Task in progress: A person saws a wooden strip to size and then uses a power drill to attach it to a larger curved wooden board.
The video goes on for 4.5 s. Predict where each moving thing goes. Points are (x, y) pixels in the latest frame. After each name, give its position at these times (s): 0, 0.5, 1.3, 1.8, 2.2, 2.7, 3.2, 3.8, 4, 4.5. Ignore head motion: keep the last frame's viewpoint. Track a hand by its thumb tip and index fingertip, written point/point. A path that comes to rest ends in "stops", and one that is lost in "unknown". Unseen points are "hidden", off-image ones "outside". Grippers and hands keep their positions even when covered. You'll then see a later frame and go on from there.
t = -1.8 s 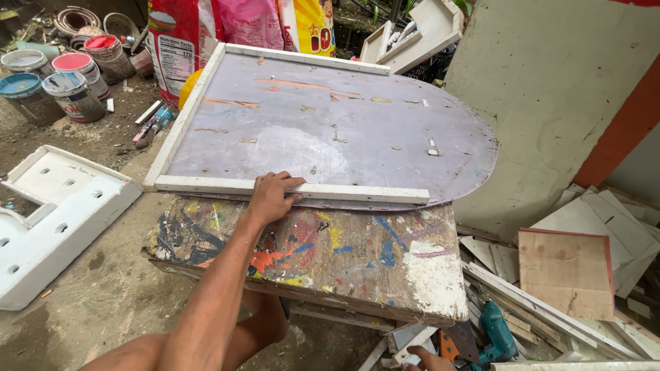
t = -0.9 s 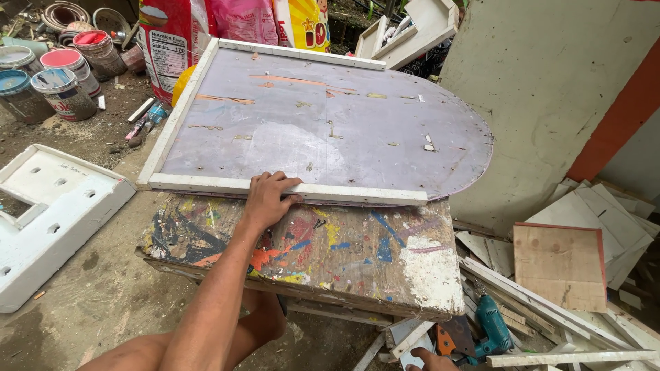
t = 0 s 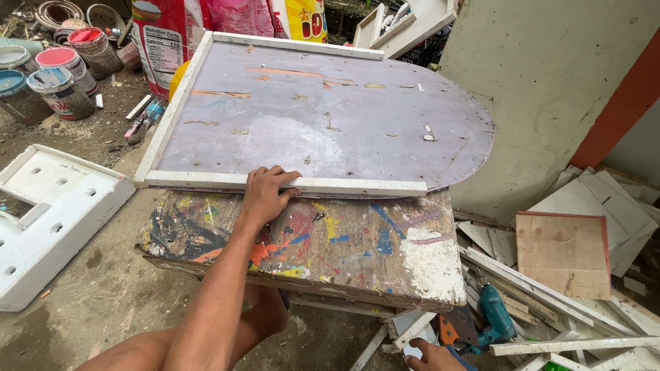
left hand: (299, 190)/(299, 174) (297, 188)/(298, 173) (305, 192)/(298, 175) (309, 196)/(298, 178) (310, 195)/(299, 179) (310, 195)/(299, 180) (310, 193)/(298, 179) (309, 199)/(297, 180) (308, 199)/(296, 182) (299, 195)/(300, 180)
right hand: (405, 354)/(408, 345) (409, 357)/(412, 348) (403, 355)/(407, 347) (407, 356)/(410, 348) (406, 356)/(409, 347) (407, 356)/(409, 348) (402, 355)/(406, 347) (480, 252)/(471, 253) (461, 183)/(466, 190) (458, 171)/(459, 181)

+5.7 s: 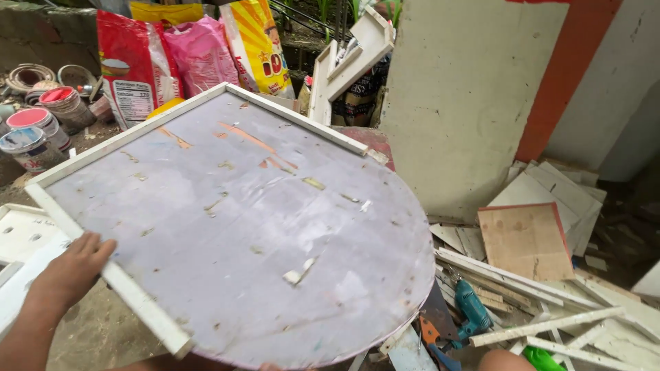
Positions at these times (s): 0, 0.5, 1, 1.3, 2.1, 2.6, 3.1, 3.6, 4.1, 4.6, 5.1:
curved lavender wooden board: (245, 214) (239, 219) (241, 220) (268, 204) (276, 197) (273, 196) stops
white wooden strip: (103, 263) (98, 269) (102, 269) (150, 262) (170, 258) (173, 261) (173, 260) (172, 260) (173, 261) (173, 258) (169, 257)
left hand: (81, 268)/(111, 249) (78, 274)/(105, 256) (84, 271)/(110, 255) (149, 258)/(155, 258) (160, 261)/(172, 262) (162, 261)/(169, 263) (163, 267)/(166, 265) (145, 261)/(173, 257) (139, 261)/(163, 261) (137, 258)/(167, 256) (135, 265)/(166, 255)

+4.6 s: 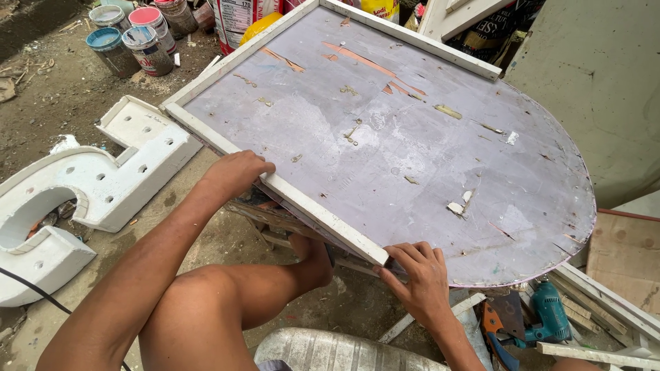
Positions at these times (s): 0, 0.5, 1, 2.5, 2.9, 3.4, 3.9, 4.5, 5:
left hand: (237, 171)/(262, 176) (235, 177)/(262, 175) (239, 177)/(270, 172) (252, 183)/(272, 172) (256, 184)/(270, 174) (253, 176)/(258, 175) (247, 177)/(268, 177) (265, 203)/(280, 185) (269, 198)/(279, 186)

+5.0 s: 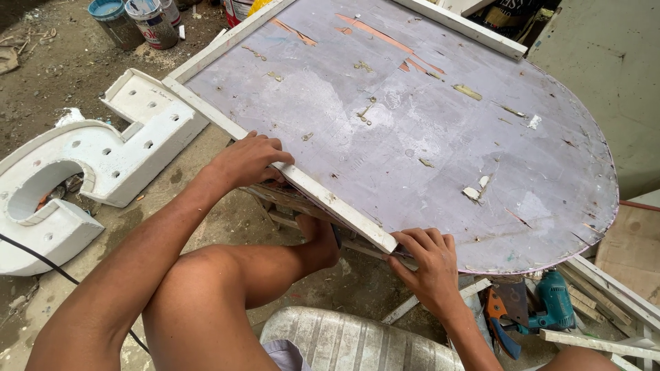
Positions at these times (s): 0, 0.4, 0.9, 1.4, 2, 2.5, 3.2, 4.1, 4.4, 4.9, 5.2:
left hand: (279, 179)/(289, 166) (280, 177)/(290, 165) (281, 175)/(291, 165) (282, 176)/(291, 162) (279, 173)/(289, 160) (277, 173)/(281, 153) (277, 172)/(279, 152) (276, 172)/(278, 160) (277, 169)/(283, 152) stops

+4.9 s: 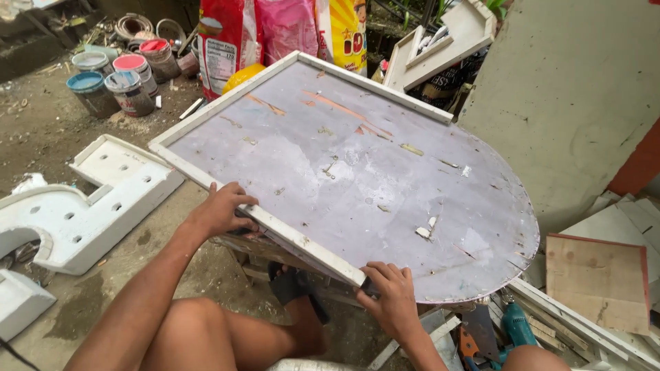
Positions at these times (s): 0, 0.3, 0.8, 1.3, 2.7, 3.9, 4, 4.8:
left hand: (253, 227)/(257, 207) (253, 225)/(256, 206) (251, 224)/(255, 207) (253, 226)/(256, 210) (244, 220)/(240, 192) (243, 209)/(233, 179) (242, 209)/(233, 180) (238, 212)/(228, 185)
right hand: (356, 289)/(360, 273) (355, 289)/(360, 273) (352, 294)/(356, 277) (352, 295)/(355, 280) (354, 290)/(354, 273) (353, 287)/(356, 261) (353, 286)/(358, 262) (354, 290)/(358, 276)

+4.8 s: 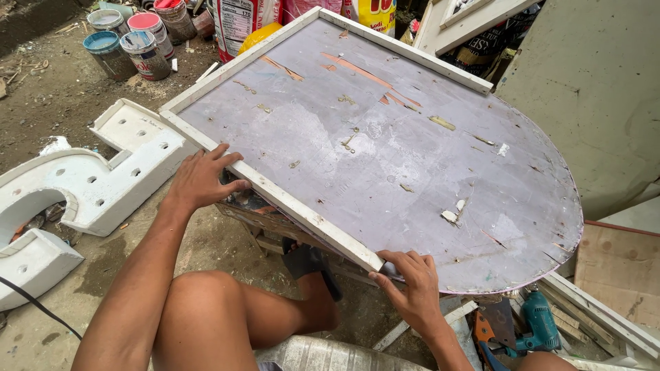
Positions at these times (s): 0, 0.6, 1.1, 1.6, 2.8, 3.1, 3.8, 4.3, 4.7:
left hand: (250, 185)/(241, 156) (251, 179)/(243, 155) (253, 187)/(243, 156) (251, 187)/(242, 158) (259, 196)/(252, 171) stops

